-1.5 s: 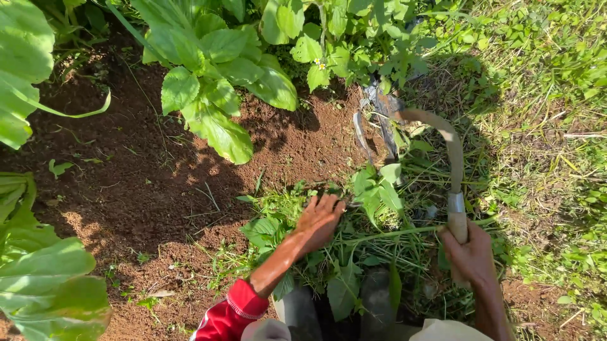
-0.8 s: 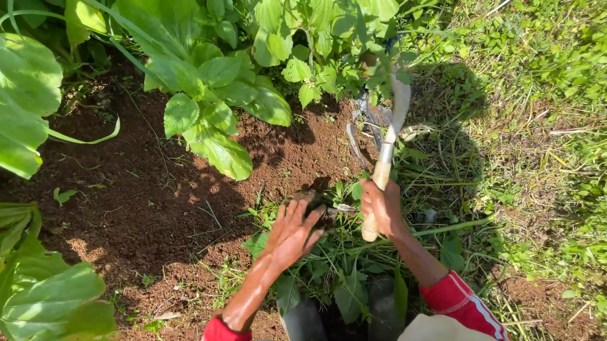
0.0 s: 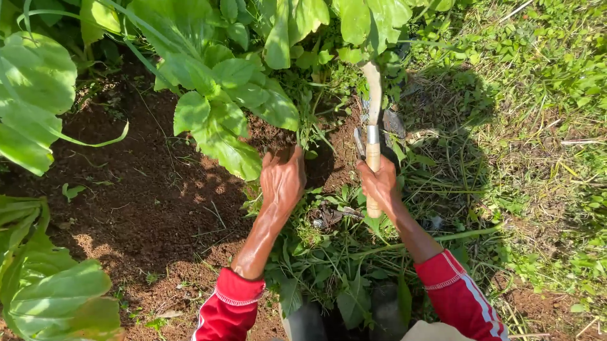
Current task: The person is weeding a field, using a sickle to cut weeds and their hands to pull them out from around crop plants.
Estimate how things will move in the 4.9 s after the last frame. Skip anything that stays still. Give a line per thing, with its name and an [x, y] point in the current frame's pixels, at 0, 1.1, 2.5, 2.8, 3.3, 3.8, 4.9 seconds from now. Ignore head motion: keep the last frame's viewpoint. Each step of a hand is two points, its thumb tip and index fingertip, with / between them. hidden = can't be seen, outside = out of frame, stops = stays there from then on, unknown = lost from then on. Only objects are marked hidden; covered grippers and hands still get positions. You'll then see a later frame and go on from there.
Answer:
sickle with wooden handle: [373, 131] [352, 173] [384, 169] [393, 164] [370, 164] [357, 197] [368, 193]
tall flowering weed: [309, 109] [295, 164] [310, 167] [310, 167] [310, 167] hidden hidden
left hand: [290, 161]/[298, 150] [275, 194]/[279, 192] [293, 207]/[289, 208] [303, 207]/[298, 211] [305, 209]/[305, 214] [301, 210]/[310, 195] [302, 144]/[300, 135]
right hand: [361, 167]/[363, 170] [343, 207]/[345, 207] [354, 204]/[356, 200] [364, 198]/[367, 191] [356, 203]/[356, 198] [343, 229]/[348, 231] [366, 225]/[352, 217]

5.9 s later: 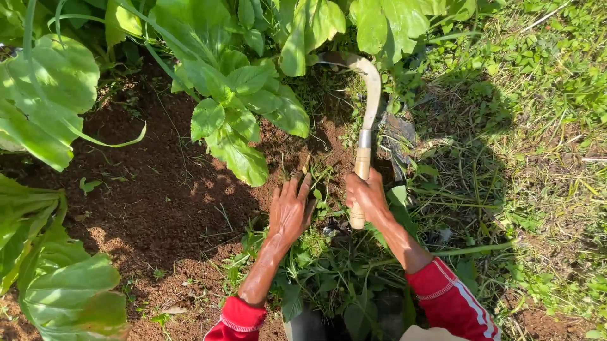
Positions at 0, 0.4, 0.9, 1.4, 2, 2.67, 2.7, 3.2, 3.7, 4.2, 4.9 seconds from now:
sickle with wooden handle: [365, 134] [351, 145] [356, 165] [354, 146] [348, 167] [357, 137] [354, 136] [345, 135] [347, 145] [352, 134] [342, 139]
left hand: [312, 198]/[309, 174] [308, 199]/[308, 179] [307, 197]/[309, 178] [308, 196]/[305, 174] [290, 197]/[298, 178] [302, 202]/[311, 184] [302, 202]/[311, 184] [290, 205]/[310, 185] [286, 208]/[311, 188] [291, 206]/[311, 190] [293, 208]/[311, 191]
right hand: [350, 181]/[350, 176] [341, 191]/[342, 186] [341, 205]/[342, 199] [335, 189]/[339, 188] [335, 208]/[339, 203] [334, 179]/[338, 174] [333, 181]/[336, 177] [333, 179]/[333, 174] [335, 184]/[335, 180] [338, 176]/[337, 173] [331, 180]/[331, 178]

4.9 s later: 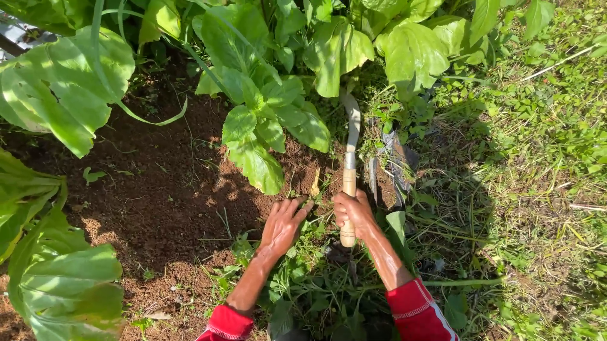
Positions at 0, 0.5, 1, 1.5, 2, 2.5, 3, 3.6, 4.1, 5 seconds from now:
sickle with wooden handle: [350, 158] [356, 171] [351, 179] [354, 173] [351, 171] [345, 171] [349, 195] [348, 225] [370, 194] [368, 177]
clump of small cut weeds: hidden hidden hidden hidden hidden [336, 139] [328, 173] [323, 206] [317, 219] [317, 226]
left hand: [294, 220]/[315, 205] [296, 217]/[314, 203] [292, 217]/[313, 205] [294, 217]/[313, 205] [296, 215]/[310, 205] [297, 218]/[311, 209] [297, 218]/[310, 208] [318, 171]/[336, 158] [298, 206]/[305, 200] [301, 210]/[300, 199]
right hand: [335, 197]/[335, 194] [342, 208]/[342, 205] [339, 219]/[340, 217] [340, 216]/[341, 211] [337, 216]/[340, 213] [334, 214]/[337, 211] [342, 232]/[347, 230] [350, 260]/[353, 262] [368, 212]/[352, 228] [366, 200]/[345, 216]

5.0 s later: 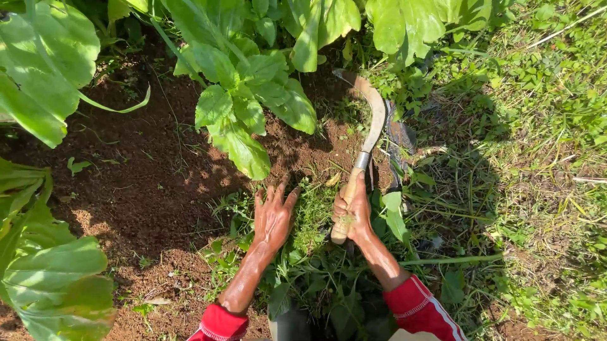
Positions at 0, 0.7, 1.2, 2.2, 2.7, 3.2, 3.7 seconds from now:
sickle with wooden handle: [363, 157] [361, 178] [362, 172] [374, 193] [383, 197] [361, 217] [314, 213]
broad-leaved weed plant: [236, 91] [236, 91] [236, 91] [236, 91] [236, 91] [236, 91] [239, 75]
clump of small cut weeds: [311, 210] [311, 210] [311, 210] [338, 179] [339, 200] stops
left hand: [295, 193]/[294, 182] [292, 189]/[286, 177] [295, 188]/[286, 179] [314, 166]/[307, 162] [307, 193]/[321, 177] [297, 180]/[301, 175] [230, 122]/[228, 110]
right hand: [362, 181]/[341, 198] [366, 201]/[351, 204] [369, 194]/[348, 209] [388, 206]/[373, 231] [390, 208]/[377, 234] [374, 224]/[372, 244] [340, 234]/[356, 258]

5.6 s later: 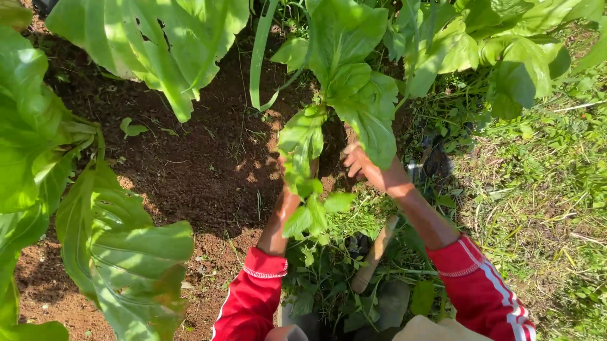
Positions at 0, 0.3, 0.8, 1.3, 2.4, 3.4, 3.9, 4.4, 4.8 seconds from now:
broad-leaved weed plant: [315, 208] [301, 225] [317, 238] [317, 238] hidden hidden hidden hidden hidden
handful of thin leafy weeds: hidden hidden hidden hidden hidden [374, 43] [374, 43] [374, 43] [360, 46]
left hand: [319, 188]/[320, 186] [309, 177]/[311, 179] [299, 176]/[295, 163] [296, 177]/[299, 163] [313, 89]/[330, 78] [295, 84]/[306, 69] [303, 78]/[294, 57] [274, 76]/[299, 40] [284, 80]/[296, 47]
right hand: [381, 159]/[360, 146] [345, 118]/[339, 113] [325, 131]/[320, 124] [335, 155]/[339, 164] [395, 193]/[404, 193] [386, 130]/[369, 88] [378, 96]/[372, 80] [362, 79]/[363, 66] [343, 79]/[343, 58]

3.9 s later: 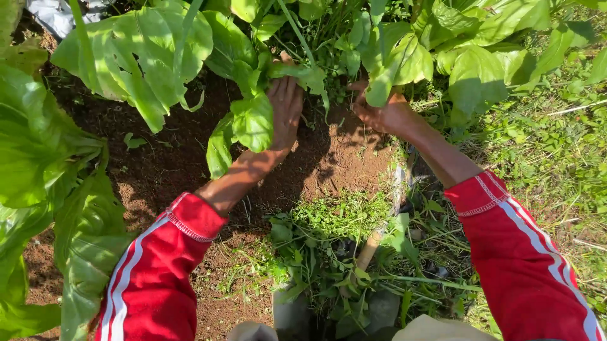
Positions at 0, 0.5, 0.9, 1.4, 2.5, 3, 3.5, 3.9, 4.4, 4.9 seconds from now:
handful of thin leafy weeds: [337, 59] [337, 59] [320, 67] [320, 53] [320, 54] [346, 41] [295, 84] [292, 71] [335, 58] hidden
left hand: [292, 95]/[282, 77] [259, 94]/[276, 63] [267, 98]/[272, 70] [269, 99]/[276, 73] [264, 96]/[274, 67] [252, 113]/[279, 72] [265, 103]/[271, 67] [270, 96]/[271, 70] [267, 99]/[275, 71] [270, 108]/[278, 72]
right hand: [355, 108]/[351, 95] [345, 93]/[344, 82] [325, 95]/[324, 76] [320, 79]/[318, 77] [315, 79]/[317, 78] [369, 53]/[391, 47] [322, 89]/[313, 86] [291, 99]/[298, 92] [342, 95]/[351, 81] [319, 104]/[325, 93]

